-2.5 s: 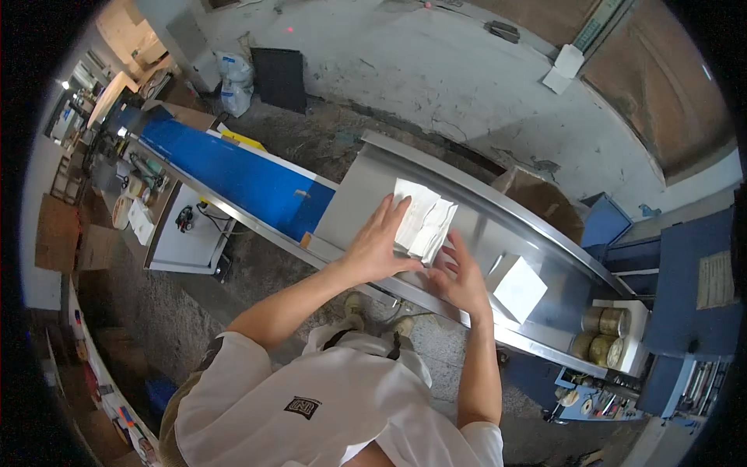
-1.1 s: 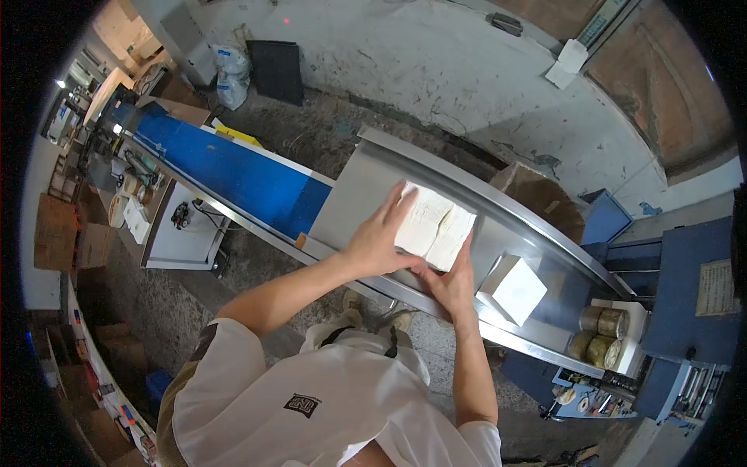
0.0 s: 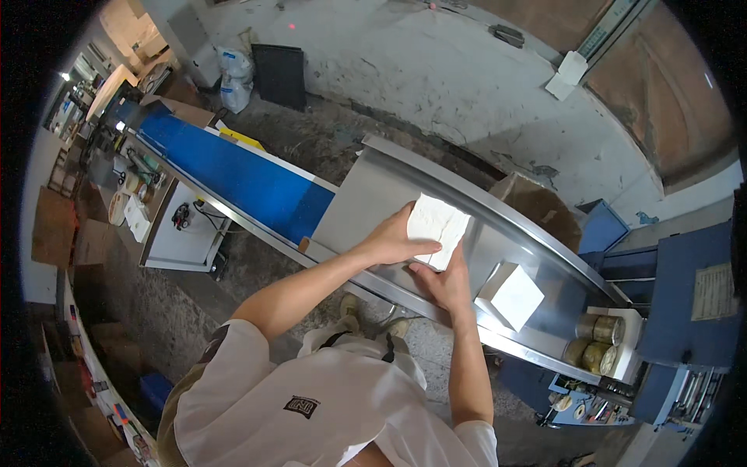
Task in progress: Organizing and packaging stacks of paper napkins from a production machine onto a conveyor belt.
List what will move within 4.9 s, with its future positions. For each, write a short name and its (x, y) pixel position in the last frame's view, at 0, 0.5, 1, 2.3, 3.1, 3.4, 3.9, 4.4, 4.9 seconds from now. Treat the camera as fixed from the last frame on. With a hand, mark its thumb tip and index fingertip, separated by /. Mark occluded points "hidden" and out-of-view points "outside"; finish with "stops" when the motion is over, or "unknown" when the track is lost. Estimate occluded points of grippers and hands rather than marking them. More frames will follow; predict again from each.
thick stack of white napkins with gold logo: (437, 230) (436, 230) (447, 233) (399, 289) (207, 247) (169, 207) (170, 123) (162, 125) (162, 125)
left hand: (439, 247)/(429, 209) (439, 246)/(433, 211) (420, 227)/(436, 221) (381, 289)/(380, 270) (198, 252)/(209, 228) (157, 213)/(169, 200) (161, 228)/(168, 234) (154, 216)/(160, 226) (150, 217)/(161, 220)
right hand: (419, 265)/(453, 230) (417, 266)/(450, 229) (473, 262)/(513, 232) (430, 277)/(423, 256) (220, 229)/(243, 204) (171, 190)/(191, 170) (171, 113)/(183, 108) (173, 117)/(181, 119) (179, 117)/(180, 121)

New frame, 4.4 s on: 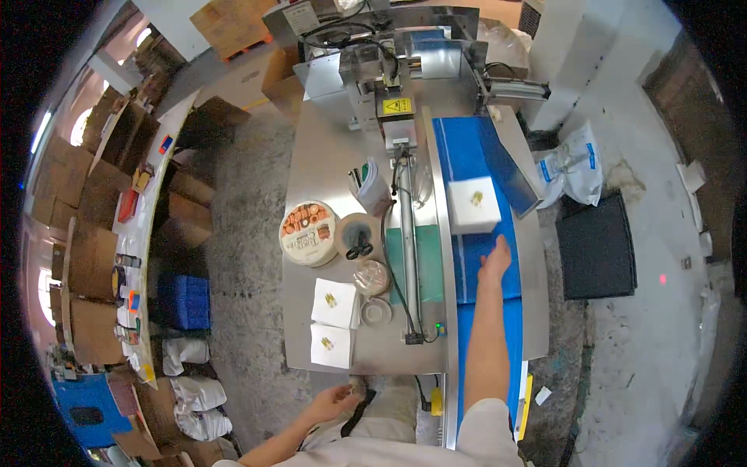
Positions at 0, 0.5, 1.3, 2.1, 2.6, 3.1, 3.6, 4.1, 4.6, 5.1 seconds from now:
left hand: (358, 400)/(353, 389) (361, 461)/(367, 454) outside outside outside outside outside outside outside outside
right hand: (499, 235)/(500, 238) (510, 371)/(505, 364) outside outside outside outside outside outside outside outside

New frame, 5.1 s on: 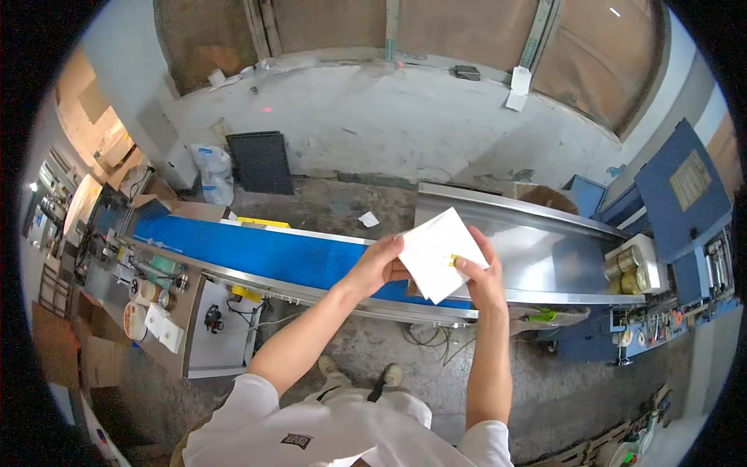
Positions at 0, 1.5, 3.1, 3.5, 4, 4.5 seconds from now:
stack of white napkins with gold logo: (441, 255) (444, 256) (178, 358) (165, 333) (151, 328) (159, 337)
left hand: (403, 235)/(420, 237) (415, 245)/(429, 246) (188, 353)/(198, 347) (175, 347)/(183, 354) (186, 344)/(186, 351) (170, 341)/(172, 350)
right hand: (461, 262)/(474, 228) (456, 258)/(456, 243) (206, 331)/(212, 325) (193, 323)/(195, 317) (177, 321)/(180, 314) (179, 328)/(182, 326)

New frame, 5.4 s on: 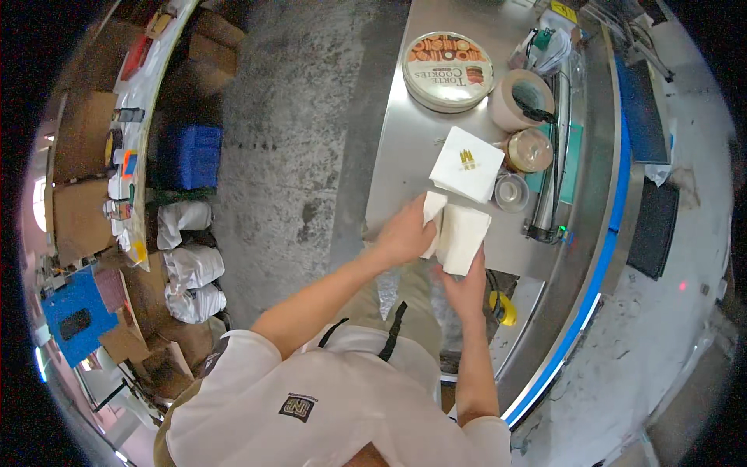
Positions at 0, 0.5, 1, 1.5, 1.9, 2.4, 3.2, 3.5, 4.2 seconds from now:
stack of white napkins with gold logo: (463, 239) (459, 232) (451, 230) (445, 226) (436, 225) (438, 232) (460, 236) stops
medium stack of white napkins with gold logo: (467, 165) (467, 165) (467, 165) (467, 165) (467, 165) (467, 165) (468, 169) (468, 163) (440, 172)
left hand: (442, 227)/(430, 203) (448, 246)/(436, 208) (446, 242)/(431, 204) (446, 234)/(432, 201) (451, 234)/(442, 208) (424, 229)/(436, 216) (470, 175)/(458, 161) (452, 181)/(446, 153) (449, 201)/(437, 164)
right hand: (442, 268)/(477, 235) (443, 262)/(470, 226) (454, 270)/(470, 233) (477, 247)/(484, 209) (452, 234)/(474, 196) (463, 236)/(477, 221) (489, 241)/(499, 231) (503, 246)/(512, 237) (455, 186)/(455, 176)

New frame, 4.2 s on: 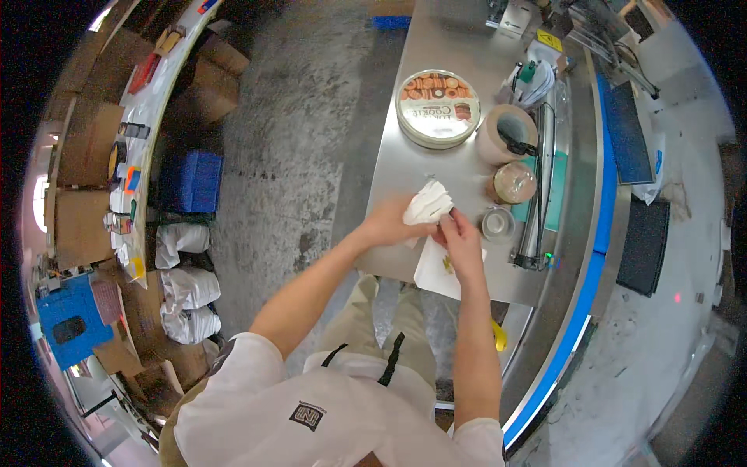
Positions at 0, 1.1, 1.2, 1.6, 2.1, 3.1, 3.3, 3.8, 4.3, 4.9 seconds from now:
stack of white napkins with gold logo: (441, 269) (441, 266) (438, 269) (453, 254) (463, 251) (463, 249) (531, 238) (581, 260) (470, 252) (458, 254)
medium stack of white napkins with gold logo: (428, 203) (406, 177) (406, 177) (406, 177) (406, 177) (406, 177) (406, 177) (406, 177) (406, 177) (414, 177)
left hand: (436, 231)/(427, 195) (438, 250)/(433, 262) (441, 244)/(439, 261) (443, 245)/(441, 245) (466, 262)/(461, 235) (461, 223)/(482, 231) (502, 194)/(540, 203) (572, 194)/(604, 217) (465, 246)/(462, 242) (414, 183)/(390, 172)
right hand: (443, 216)/(443, 207) (469, 266)/(473, 258) (471, 269)/(471, 262) (487, 257)/(487, 256) (477, 250)/(468, 252) (495, 246)/(494, 245) (595, 233)/(595, 213) (624, 252)/(602, 224) (494, 248)/(505, 236) (477, 253)/(498, 241)

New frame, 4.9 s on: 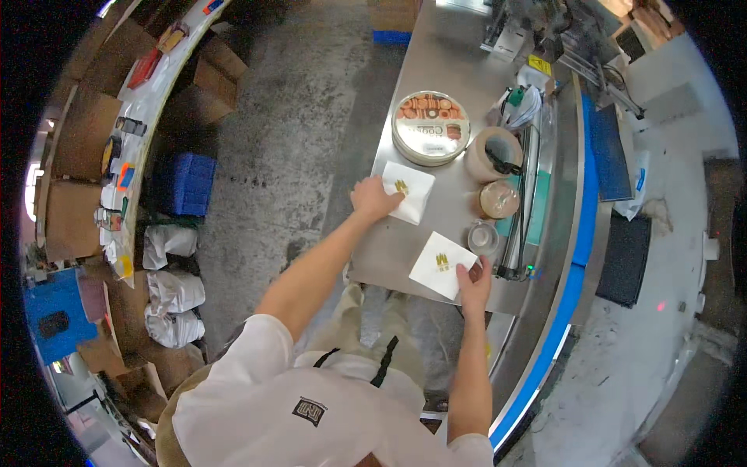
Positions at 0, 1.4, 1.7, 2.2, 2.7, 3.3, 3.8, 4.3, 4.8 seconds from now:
stack of white napkins with gold logo: (444, 266) (434, 259) (429, 252) (422, 242) (422, 242) hidden hidden hidden hidden
medium stack of white napkins with gold logo: (405, 193) (425, 155) (424, 153) (424, 153) (424, 153) hidden hidden hidden hidden
left hand: (404, 198)/(381, 186) (421, 148)/(401, 139) (418, 232)/(410, 222) (396, 283)/(394, 263) (380, 403)/(391, 390) outside outside outside outside
right hand: (462, 266)/(482, 255) (443, 274)/(461, 264) (436, 266)/(451, 255) (449, 377)/(457, 370) (383, 439)/(389, 435) outside outside outside outside

